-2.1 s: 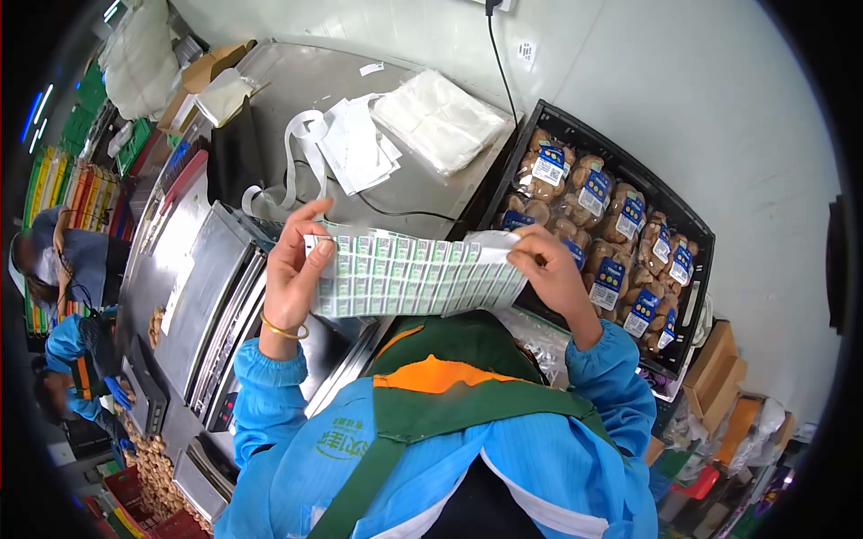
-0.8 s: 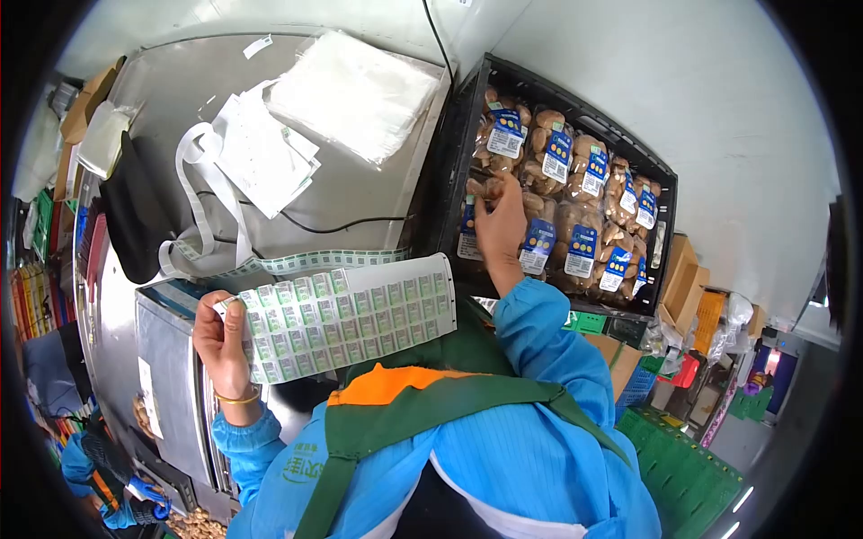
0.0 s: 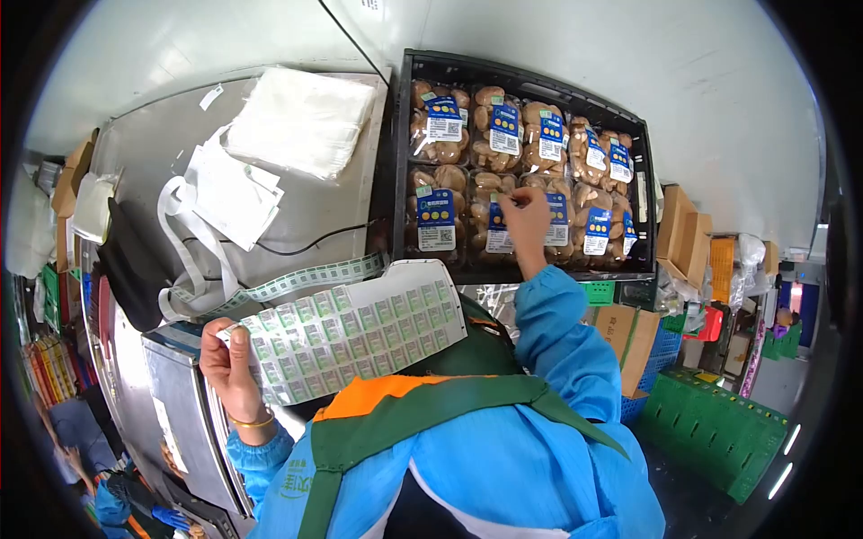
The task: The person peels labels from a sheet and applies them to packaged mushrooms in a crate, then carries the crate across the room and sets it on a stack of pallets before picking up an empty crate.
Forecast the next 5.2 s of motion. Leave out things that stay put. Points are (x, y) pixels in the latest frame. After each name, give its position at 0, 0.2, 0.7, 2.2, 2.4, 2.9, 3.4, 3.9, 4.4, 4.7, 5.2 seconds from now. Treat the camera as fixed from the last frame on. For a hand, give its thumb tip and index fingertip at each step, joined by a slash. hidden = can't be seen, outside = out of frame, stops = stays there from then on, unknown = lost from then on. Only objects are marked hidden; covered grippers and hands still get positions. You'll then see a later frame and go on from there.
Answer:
wide sheet of green labels: (355, 333) (364, 333) (362, 351) (401, 334) (413, 325) (455, 327) (428, 337) (198, 202) (257, 132) stops
long narrow label strip: (236, 299) (236, 299) (236, 299) (236, 299) (236, 299) (236, 299) (236, 299) (236, 299) (236, 299) (236, 299) (240, 275)
left hand: (236, 330)/(235, 328) (246, 336)/(241, 332) (271, 364)/(265, 361) (307, 350)/(302, 348) (339, 324)/(330, 320) (396, 314)/(391, 310) (412, 306)/(404, 304) (163, 276)/(145, 271) (350, 331)/(343, 323) (347, 334)/(340, 328) (321, 255)/(321, 255)
right hand: (506, 196)/(517, 195) (489, 205)/(492, 192) (377, 328)/(367, 316) (606, 207)/(604, 206) (600, 208)/(598, 211) (594, 203)/(600, 195) (518, 290)/(519, 282) (637, 216)/(636, 216) (628, 211)/(628, 204) (521, 218)/(516, 207) (368, 293)/(346, 255)

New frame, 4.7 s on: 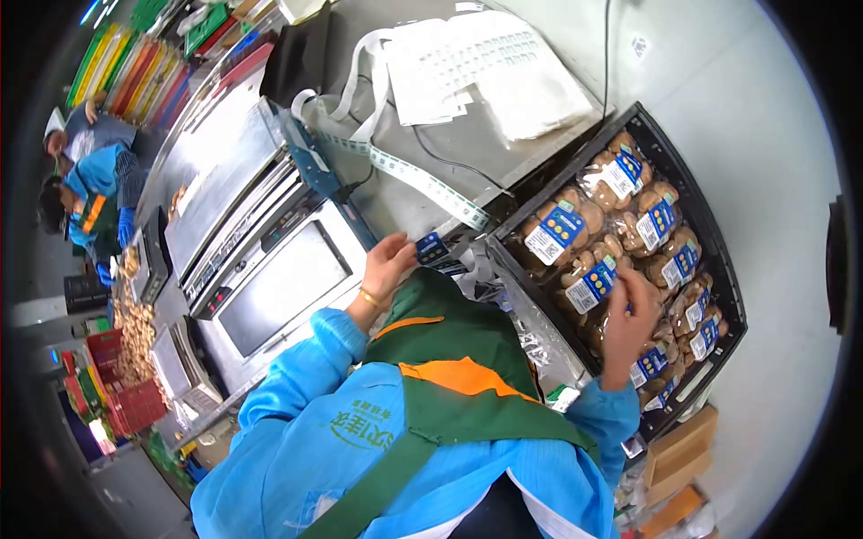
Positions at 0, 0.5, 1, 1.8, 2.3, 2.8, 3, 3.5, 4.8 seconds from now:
long narrow label strip: (367, 151) (378, 134) (346, 94) (344, 149) (344, 144) (325, 85) (324, 75) (374, 146) (462, 232)
left hand: (413, 245)/(411, 237) (453, 177)/(452, 178) (289, 71)/(289, 64) (397, 223)/(405, 215) (359, 228)/(370, 216) (349, 134)/(327, 117) (339, 109)/(365, 105) (431, 157)/(460, 162) (530, 328)/(545, 328)
right hand: (621, 285)/(624, 273) (472, 219)/(487, 178) (382, 231)/(367, 213) (445, 184)/(441, 172) (387, 50)/(399, 62) (383, 41)/(385, 34) (389, 93)/(391, 83) (466, 226)/(468, 201) (582, 247)/(590, 231)

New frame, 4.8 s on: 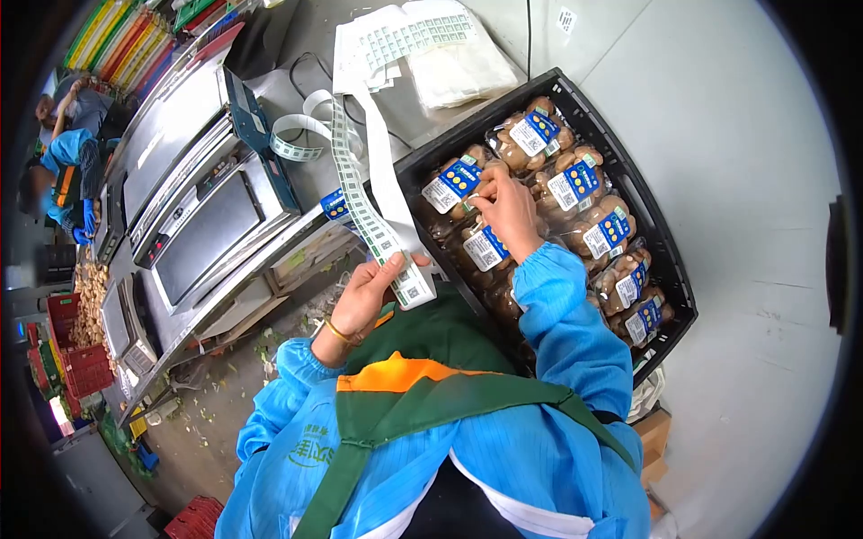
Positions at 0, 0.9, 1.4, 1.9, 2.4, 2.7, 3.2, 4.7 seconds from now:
long narrow label strip: (348, 168) (366, 181) (370, 188) (384, 203) (385, 207) (390, 213) (391, 212) (415, 229)
small green and white sticker: hidden (467, 295) (514, 257) stops
small green and white sticker: hidden hidden hidden (449, 298) (559, 321) (557, 308) hidden (558, 311)
left hand: (399, 257)/(423, 265) (415, 265)/(430, 263) (411, 267)/(429, 266) (429, 278)/(442, 289) (423, 286)/(432, 282) (436, 297)/(446, 290) stops
right hand: (479, 196)/(487, 179) (490, 298)/(489, 289) (520, 257)/(532, 245) (461, 312)/(460, 292) (563, 324)/(565, 318) (558, 313)/(566, 308) (528, 323)/(530, 309) (587, 361)/(595, 358)

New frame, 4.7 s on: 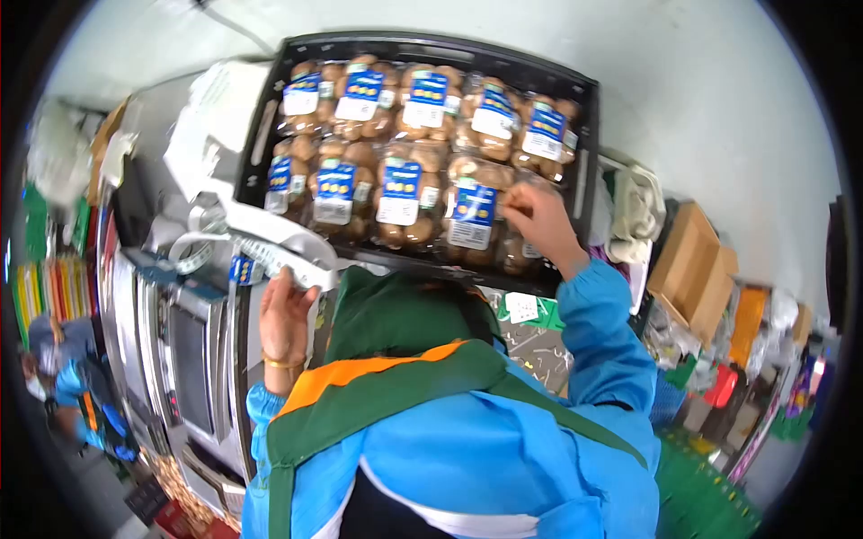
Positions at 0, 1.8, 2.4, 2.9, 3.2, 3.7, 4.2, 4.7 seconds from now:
long narrow label strip: (249, 243) (179, 209) stops
small green and white sticker: hidden (564, 204) (595, 216) (588, 241) hidden hidden hidden hidden
left hand: (287, 273)/(294, 268) (191, 131)/(196, 112) (564, 201)/(562, 185) (568, 207)/(552, 191) (564, 203)/(556, 192) (570, 207)/(572, 183) (292, 207)/(289, 202) (290, 205)/(286, 204)
right hand: (503, 214)/(509, 205) (567, 212)/(571, 193) (607, 224)/(608, 218) (598, 241)/(597, 233) (572, 237)/(573, 230) (569, 241)/(570, 223) (306, 162)/(306, 164) (348, 141)/(352, 130)

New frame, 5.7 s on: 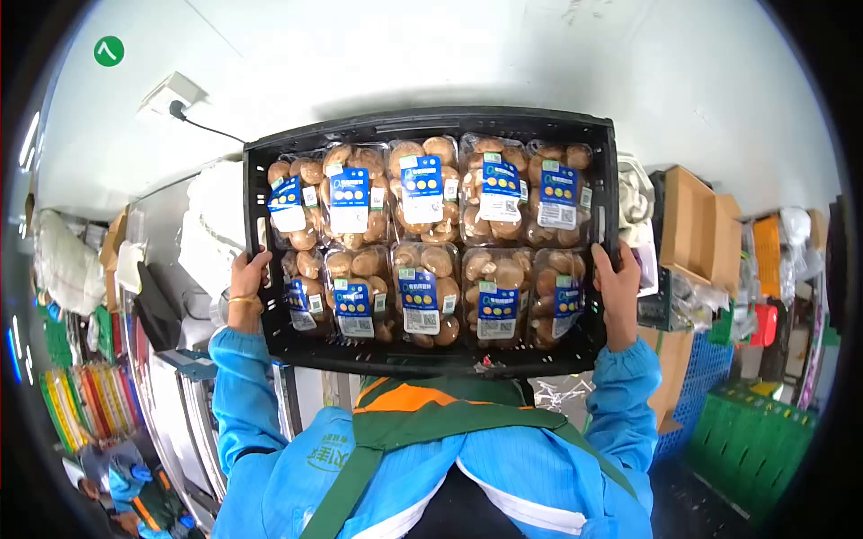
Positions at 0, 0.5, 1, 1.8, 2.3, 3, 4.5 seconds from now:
black crate of packaged mushrooms: (426, 243) (466, 261) (480, 309) outside outside outside (659, 537)
left hand: (268, 255)/(266, 253) (295, 226)/(299, 214) (289, 207)/(298, 194) outside outside outside (684, 534)/(685, 531)
right hand: (597, 254)/(600, 246) (598, 364)/(620, 357) (536, 513)/(562, 506) outside outside outside outside

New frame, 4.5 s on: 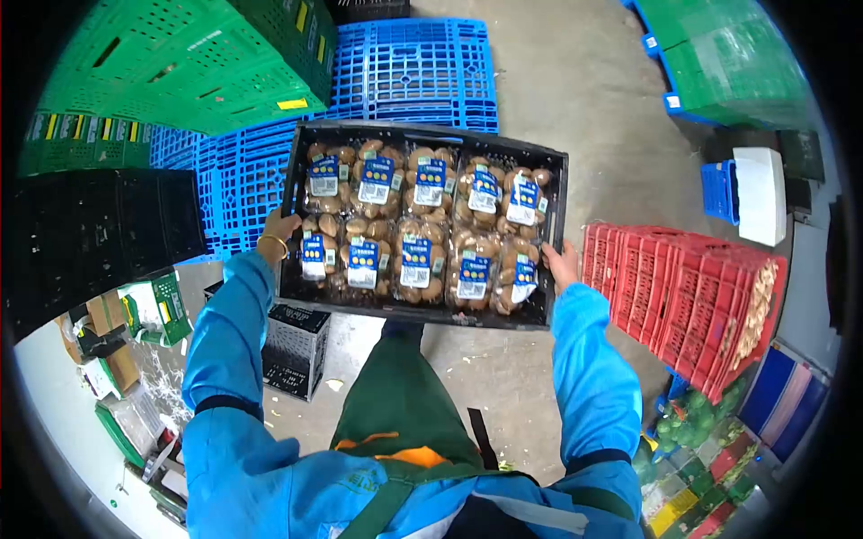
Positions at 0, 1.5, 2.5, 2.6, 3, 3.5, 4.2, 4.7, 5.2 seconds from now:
black crate of packaged mushrooms: (421, 222) (405, 180) (405, 180) (405, 180) (405, 180) (405, 180) (405, 180) (405, 180) hidden
empty black crate: (286, 344) (286, 344) (258, 340) (260, 337) (232, 366) (250, 375) (212, 463) (220, 514) (197, 506)
left hand: (298, 221)/(297, 219) (350, 476)/(352, 473) (313, 449)/(304, 442) (314, 447)/(304, 440) (327, 458)/(316, 448) (296, 506)/(304, 504) (262, 520)/(270, 511) (307, 507)/(312, 500) (256, 504)/(255, 501)
right hand: (544, 247)/(547, 245) (378, 366)/(379, 355) (304, 374)/(315, 370) (305, 370)/(315, 370) (204, 386)/(208, 379) (194, 439)/(204, 402) (210, 538)/(204, 519) outside (157, 531)/(155, 527)

